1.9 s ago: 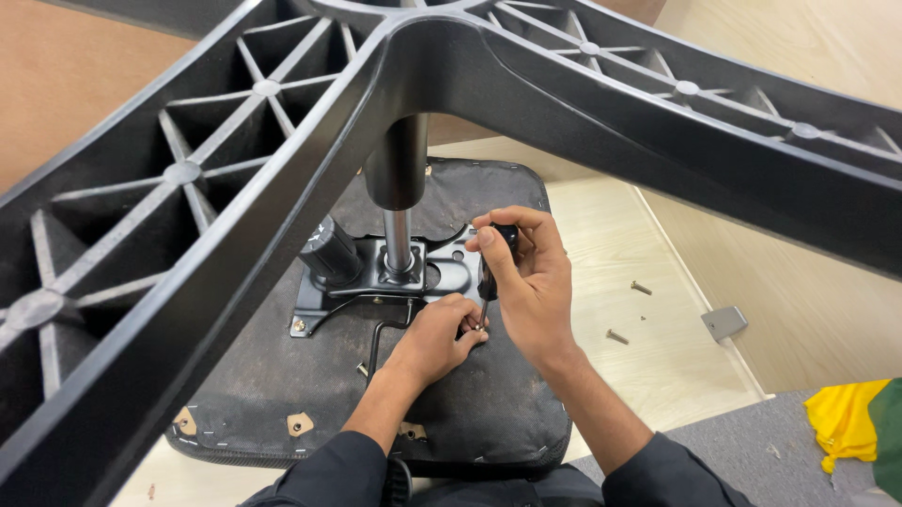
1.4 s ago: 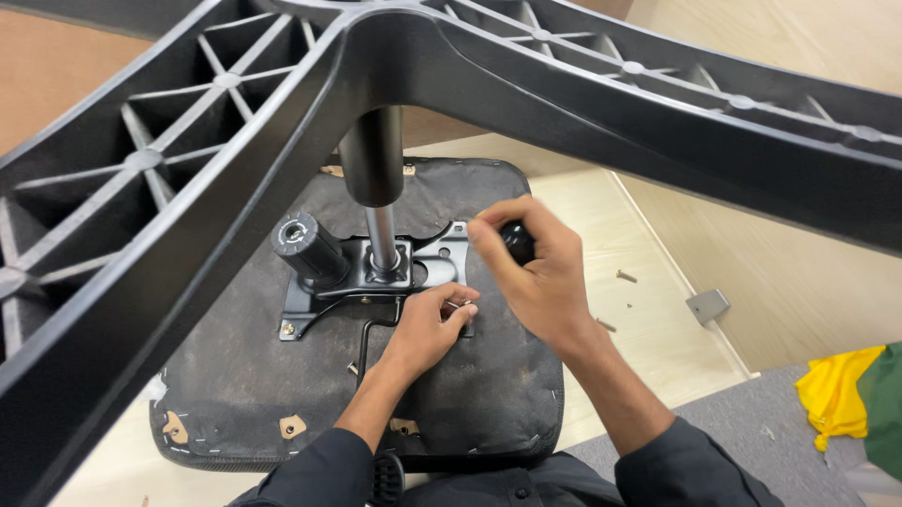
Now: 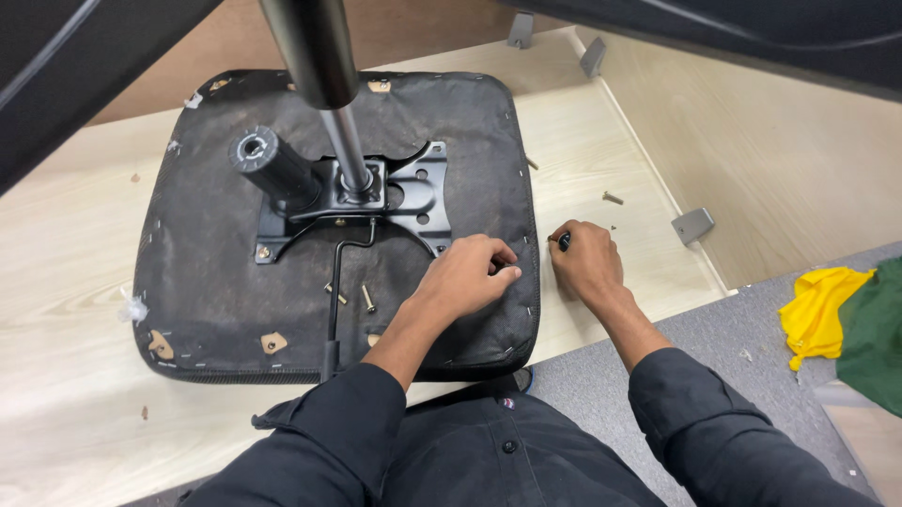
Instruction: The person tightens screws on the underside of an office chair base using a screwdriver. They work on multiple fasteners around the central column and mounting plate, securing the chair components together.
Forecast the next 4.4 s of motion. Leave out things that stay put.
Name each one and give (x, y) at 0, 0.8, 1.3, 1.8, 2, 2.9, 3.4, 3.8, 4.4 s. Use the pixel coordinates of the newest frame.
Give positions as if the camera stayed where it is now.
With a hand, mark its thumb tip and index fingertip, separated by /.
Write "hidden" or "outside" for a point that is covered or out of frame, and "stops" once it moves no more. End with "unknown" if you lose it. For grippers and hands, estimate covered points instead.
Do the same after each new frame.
black-handled screwdriver: (565, 241) (499, 237) (434, 298) (406, 291) (370, 292) (503, 238) (576, 234) (570, 230) (486, 261)
metal screw: (335, 293) (335, 293) (327, 282) (318, 271) hidden hidden hidden hidden hidden
metal screw: (368, 297) (368, 297) (368, 297) (368, 297) (346, 292) (460, 229) (554, 229) (554, 225) (533, 242)
left hand: (515, 273)/(509, 262) (454, 253)/(444, 244) (324, 247)/(334, 267) (317, 283)/(305, 267) (339, 287)/(320, 281) (457, 225)/(457, 218) (524, 233)/(521, 222) (523, 235)/(520, 227) (439, 222)/(430, 221)
right hand: (553, 244)/(557, 242) (471, 242)/(483, 229) (417, 350)/(414, 280) (383, 308)/(395, 273) (354, 310)/(363, 278) (465, 233)/(472, 233) (556, 234)/(563, 231) (558, 232)/(565, 228) (454, 284)/(470, 252)

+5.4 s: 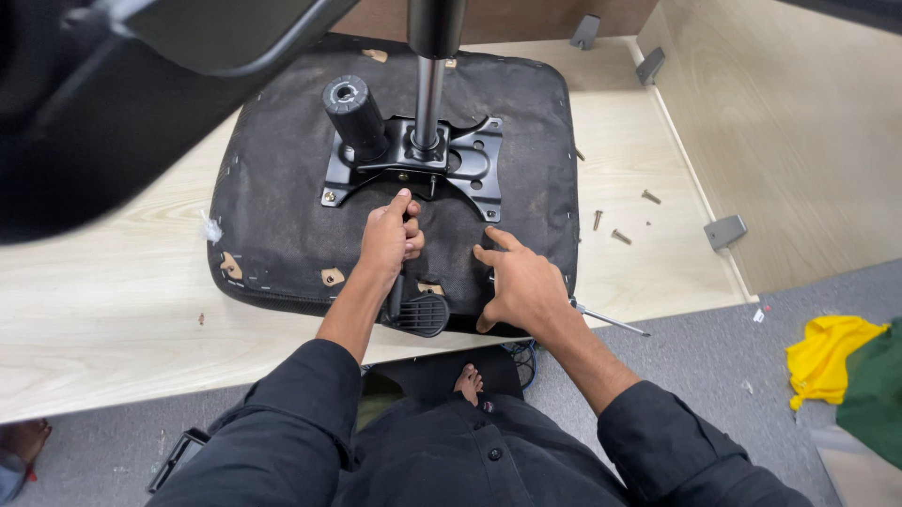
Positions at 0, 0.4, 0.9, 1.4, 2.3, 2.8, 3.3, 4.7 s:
black-handled screwdriver: (575, 306) (582, 295) (599, 304) (525, 224) (515, 165) (397, 148) (346, 161) (329, 148)
black office chair: (424, 155) (428, 193) (393, 156) (374, 127) (324, 80) stops
left hand: (404, 189)/(410, 214) (411, 197)/(421, 215) (424, 195)/(435, 213) (415, 159)/(436, 178) (346, 125)/(354, 130) (371, 207)/(371, 187) (363, 229)/(366, 218) (362, 228)/(365, 221)
right hand: (490, 335)/(479, 254) (515, 302)/(490, 240) (532, 272)/(524, 249) (519, 234)/(518, 214) (476, 153)/(490, 135) (427, 74)/(420, 96) (367, 106)/(359, 137) (345, 105)/(351, 119)

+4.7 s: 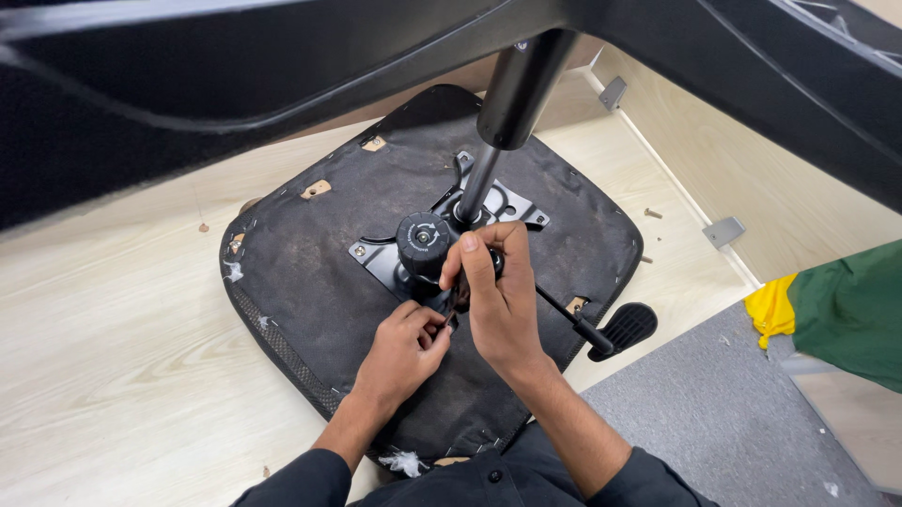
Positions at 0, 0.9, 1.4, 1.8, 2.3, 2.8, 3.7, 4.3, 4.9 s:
black-handled screwdriver: (462, 286) (478, 289) (465, 288) (466, 288) (478, 299) (467, 289) (459, 279) (463, 285) (467, 285)
right hand: (472, 238)/(472, 248) (480, 253)/(476, 277) (462, 248)/(464, 262) (485, 245)/(464, 258) (472, 264)/(475, 288) (495, 247)/(469, 258) (483, 242)/(464, 253) (484, 242)/(472, 257) (482, 242)/(475, 254)

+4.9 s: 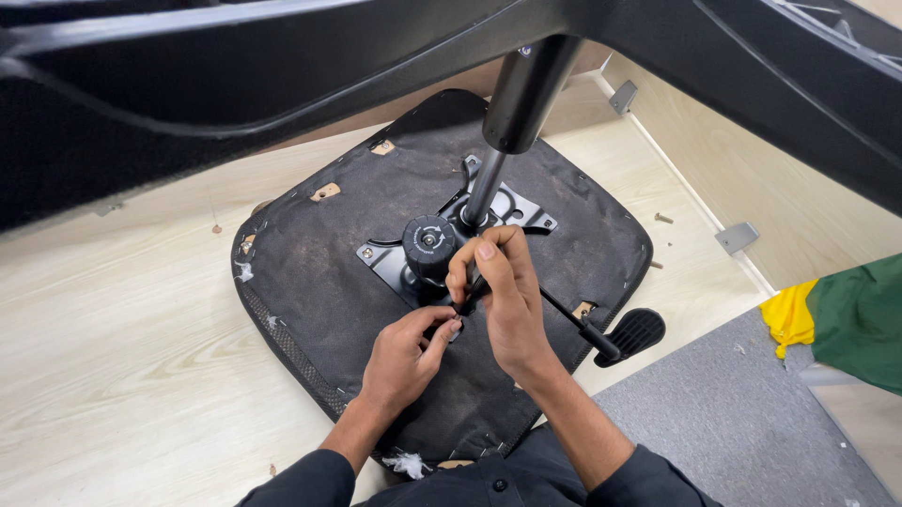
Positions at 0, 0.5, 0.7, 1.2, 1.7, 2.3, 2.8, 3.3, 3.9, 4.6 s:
right hand: (488, 244)/(481, 257) (509, 237)/(477, 255) (491, 244)/(483, 254) (511, 236)/(473, 256) (495, 243)/(482, 256) (485, 249)/(475, 267) (486, 251)/(471, 263) (487, 250)/(470, 263) (494, 240)/(459, 269) (495, 240)/(468, 257)

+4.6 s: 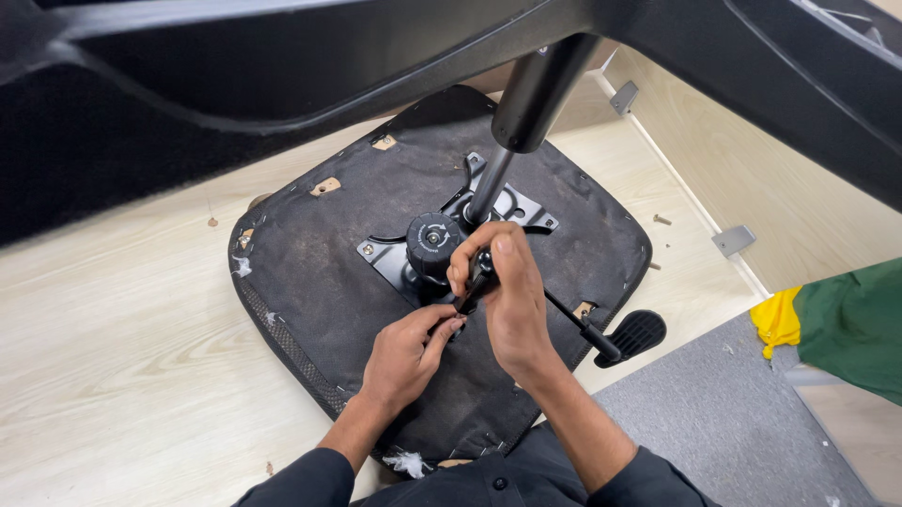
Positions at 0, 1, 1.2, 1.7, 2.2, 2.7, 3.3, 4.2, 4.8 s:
right hand: (503, 237)/(474, 254) (485, 241)/(452, 268) (490, 238)/(455, 264) (485, 239)/(454, 259) (482, 241)/(466, 252) (481, 251)/(474, 258) (496, 240)/(463, 262) (481, 246)/(464, 266) (479, 251)/(477, 265)

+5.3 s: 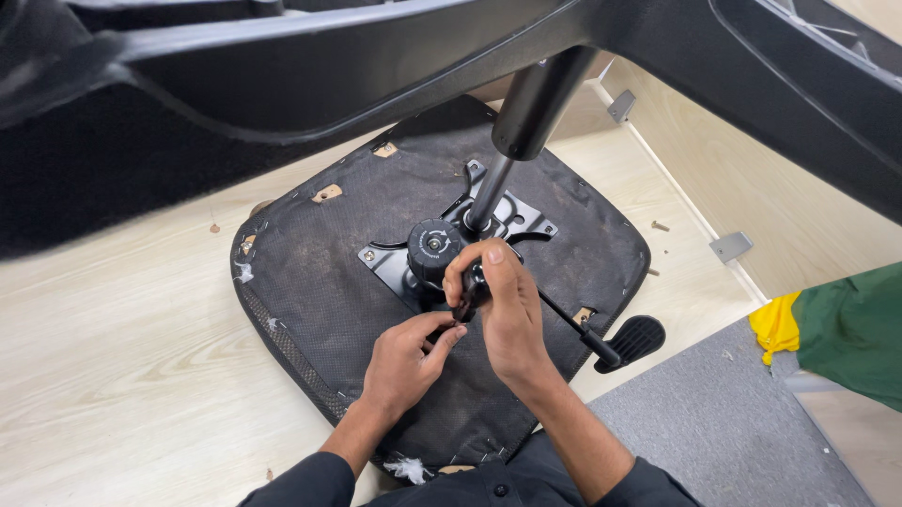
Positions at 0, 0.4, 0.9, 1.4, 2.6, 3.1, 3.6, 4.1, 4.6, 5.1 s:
black-handled screwdriver: (471, 293) (470, 293) (470, 294) (473, 296) (465, 300) (462, 291) (448, 292) (463, 296) (467, 288) (462, 288)
right hand: (494, 251)/(461, 275) (494, 252)/(475, 266) (496, 253)/(478, 259) (503, 258)/(478, 262) (472, 263)/(468, 260) (482, 265)/(458, 259) (465, 261)/(450, 261) (490, 257)/(475, 257) (500, 243)/(459, 264) (496, 254)/(448, 272)

